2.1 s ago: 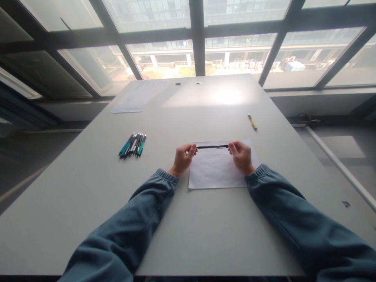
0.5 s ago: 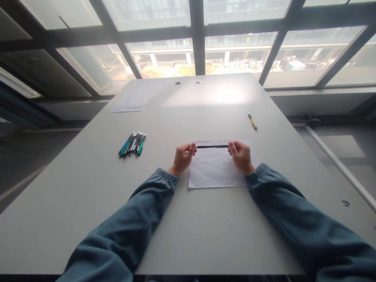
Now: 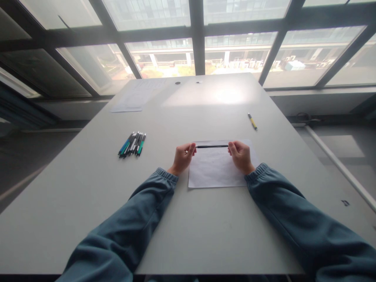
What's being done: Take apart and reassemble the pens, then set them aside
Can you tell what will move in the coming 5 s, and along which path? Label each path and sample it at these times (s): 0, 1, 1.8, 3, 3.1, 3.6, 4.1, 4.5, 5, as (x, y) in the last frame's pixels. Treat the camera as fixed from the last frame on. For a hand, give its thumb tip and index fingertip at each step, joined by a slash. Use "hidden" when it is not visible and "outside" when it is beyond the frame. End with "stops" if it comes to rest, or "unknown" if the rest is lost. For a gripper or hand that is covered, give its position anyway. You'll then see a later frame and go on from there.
right hand: (229, 142)/(229, 152) (230, 142)/(230, 153) (230, 142)/(232, 154) (230, 141)/(229, 151) (230, 140)/(229, 150) (227, 141)/(225, 145) (224, 144)/(223, 148) (224, 145)/(223, 150) (223, 146)/(222, 147)

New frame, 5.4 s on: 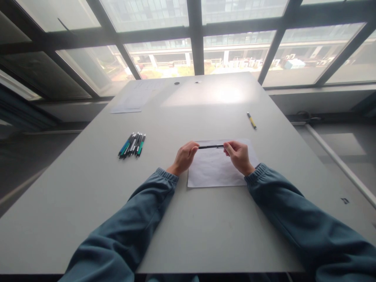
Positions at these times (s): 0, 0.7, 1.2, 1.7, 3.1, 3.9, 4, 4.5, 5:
left hand: (197, 146)/(198, 150) (200, 150)/(194, 158) (198, 147)/(191, 156) (201, 150)/(200, 149) (193, 148)/(203, 150) (202, 150)/(200, 141) (200, 149)/(200, 146) (198, 148)/(198, 152) (201, 149)/(200, 146)

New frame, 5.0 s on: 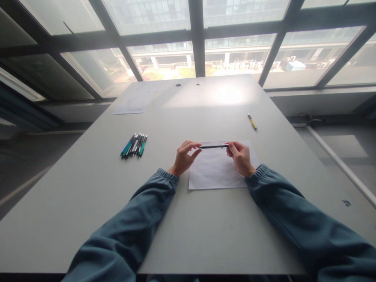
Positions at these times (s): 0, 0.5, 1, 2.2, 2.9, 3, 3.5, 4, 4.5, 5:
black pen barrel: (214, 146) (214, 147) (214, 147) (214, 147) (215, 147) (215, 147) (217, 145) (217, 145) (226, 141) (220, 141)
left hand: (202, 150)/(202, 147) (202, 150)/(201, 149) (200, 149)/(201, 146) (200, 149)/(200, 151) (203, 151)/(201, 145) (203, 151)/(201, 146) (197, 145)/(197, 146) (200, 147)/(200, 146) (191, 143)/(193, 144) (197, 148)/(197, 150)
right hand: (229, 143)/(225, 145) (229, 143)/(225, 146) (229, 143)/(225, 146) (229, 144)/(225, 145) (229, 143)/(225, 146) (229, 143)/(225, 146) (231, 142)/(227, 144) (231, 142)/(227, 145) (242, 138)/(238, 141) (231, 141)/(229, 140)

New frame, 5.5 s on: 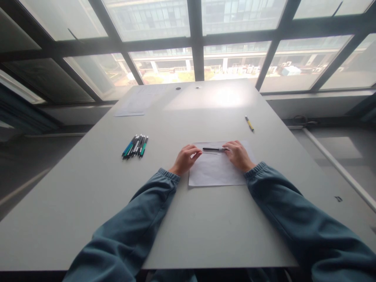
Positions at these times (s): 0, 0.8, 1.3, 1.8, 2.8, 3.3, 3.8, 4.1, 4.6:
thin pen ink refill: (209, 153) (211, 155) (212, 154) (215, 156) stops
right hand: (226, 150)/(221, 148) (219, 156)/(218, 158) (223, 154)/(222, 157) (225, 154)/(223, 157) (227, 153)/(225, 152) (224, 153)/(223, 154) (224, 153)/(222, 154) (225, 153)/(223, 156) (224, 154)/(223, 158)

